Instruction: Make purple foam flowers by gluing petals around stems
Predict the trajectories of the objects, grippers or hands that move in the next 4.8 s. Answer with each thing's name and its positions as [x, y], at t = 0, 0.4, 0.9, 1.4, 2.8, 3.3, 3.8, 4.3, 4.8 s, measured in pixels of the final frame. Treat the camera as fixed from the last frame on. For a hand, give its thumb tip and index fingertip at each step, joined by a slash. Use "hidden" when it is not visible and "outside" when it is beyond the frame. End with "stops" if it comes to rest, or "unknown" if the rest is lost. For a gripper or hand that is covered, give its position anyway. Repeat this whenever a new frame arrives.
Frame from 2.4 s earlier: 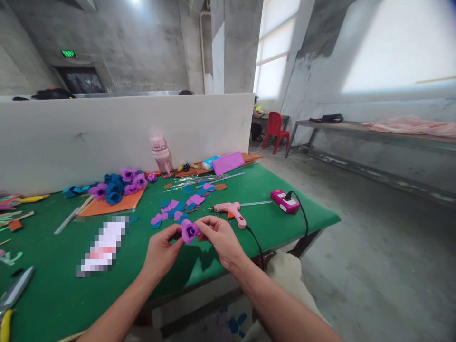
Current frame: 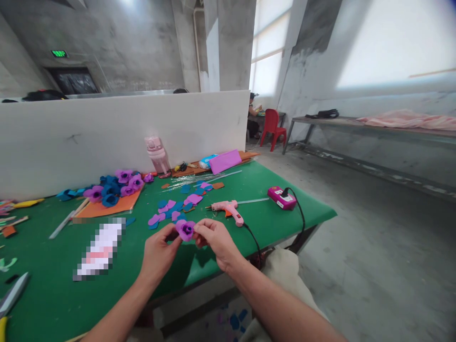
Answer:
left hand: [185, 234]/[186, 229] [186, 234]/[186, 233] [184, 233]/[186, 228] [185, 234]/[185, 230] [187, 237]/[190, 236] [190, 239]/[194, 237] [189, 235]/[190, 235] stops
right hand: [194, 228]/[195, 233] [192, 233]/[192, 233] [195, 235]/[194, 233] [189, 237]/[191, 240] [195, 226]/[198, 231] stops

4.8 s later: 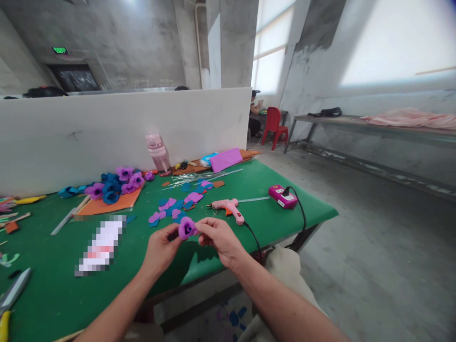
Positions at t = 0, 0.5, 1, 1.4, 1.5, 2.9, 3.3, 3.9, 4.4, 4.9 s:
purple foam flower: [187, 228] [186, 228] [185, 227] [183, 228] [183, 229] [188, 231] [172, 221] [178, 221] [183, 224] [182, 222]
left hand: [189, 233]/[191, 231] [190, 234]/[191, 230] [189, 232]/[190, 228] [187, 232]/[188, 227] [186, 231]/[186, 227] [186, 232]/[185, 234] [179, 226]/[175, 227] [179, 223]/[176, 223] [184, 227]/[186, 228] [184, 227]/[187, 227]
right hand: [193, 225]/[196, 231] [192, 226]/[195, 232] [191, 229]/[193, 234] [193, 227]/[197, 230] [197, 223]/[200, 226] [200, 220]/[197, 218] [184, 234]/[185, 237] [182, 227]/[183, 231] [188, 222]/[189, 226] [188, 224]/[190, 228]

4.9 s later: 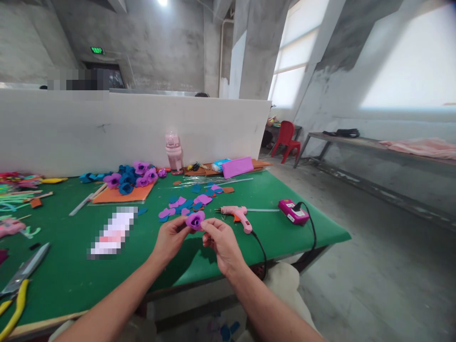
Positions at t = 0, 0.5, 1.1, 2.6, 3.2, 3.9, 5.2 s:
right hand: [202, 222]/[202, 227] [199, 224]/[200, 228] [202, 224]/[205, 227] [202, 224]/[206, 225] [201, 225]/[205, 223] [199, 227]/[200, 228] [197, 234]/[200, 232]

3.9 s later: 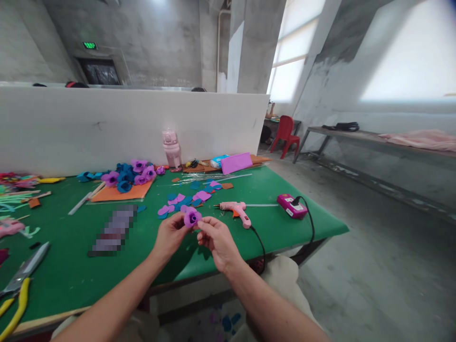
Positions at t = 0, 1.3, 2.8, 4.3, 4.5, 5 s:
purple foam flower: [192, 218] [192, 220] [187, 230] [207, 259] [207, 258] [200, 262]
left hand: [197, 224]/[196, 222] [196, 224]/[197, 221] [200, 244]/[190, 249] [215, 272]/[213, 269] [214, 271]/[213, 266] [203, 267]/[202, 266]
right hand: [198, 223]/[199, 224] [195, 230]/[198, 228] [220, 229]/[219, 231] [215, 273]/[212, 267] [217, 274]/[213, 270] [237, 264]/[231, 259]

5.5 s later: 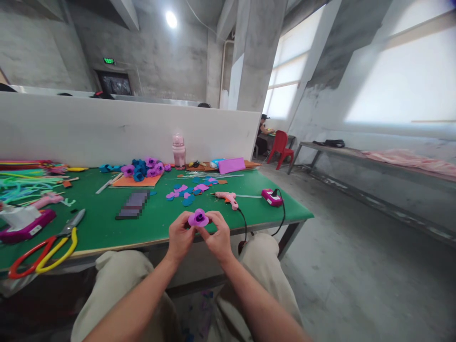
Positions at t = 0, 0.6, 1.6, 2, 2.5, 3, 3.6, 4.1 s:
right hand: [197, 226]/[199, 219] [212, 214]/[210, 215] [206, 217]/[205, 220] [211, 214]/[209, 218] [209, 215]/[206, 217] [208, 217]/[207, 221] stops

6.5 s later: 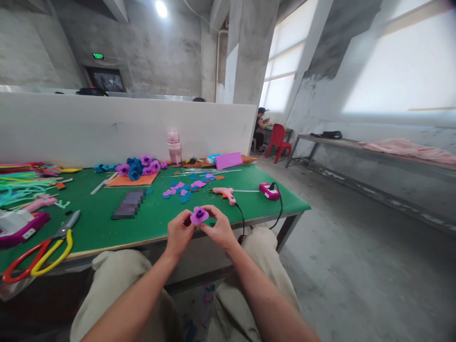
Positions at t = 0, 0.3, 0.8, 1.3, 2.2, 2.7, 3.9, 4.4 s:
purple foam flower: [199, 216] [199, 214] [206, 206] [198, 204] [196, 204] [164, 158] [161, 175] [158, 175]
left hand: [197, 221]/[197, 223] [200, 222]/[197, 223] [206, 222]/[204, 222] [204, 218]/[201, 220] [198, 217]/[198, 218] [169, 172]/[168, 174] [163, 183]/[161, 185] [162, 183]/[160, 185]
right hand: [197, 224]/[198, 211] [195, 225]/[197, 214] [202, 215]/[200, 214] [207, 210]/[204, 210] [202, 219]/[199, 214] [206, 204]/[203, 209] [192, 186]/[190, 187] [181, 186]/[181, 185]

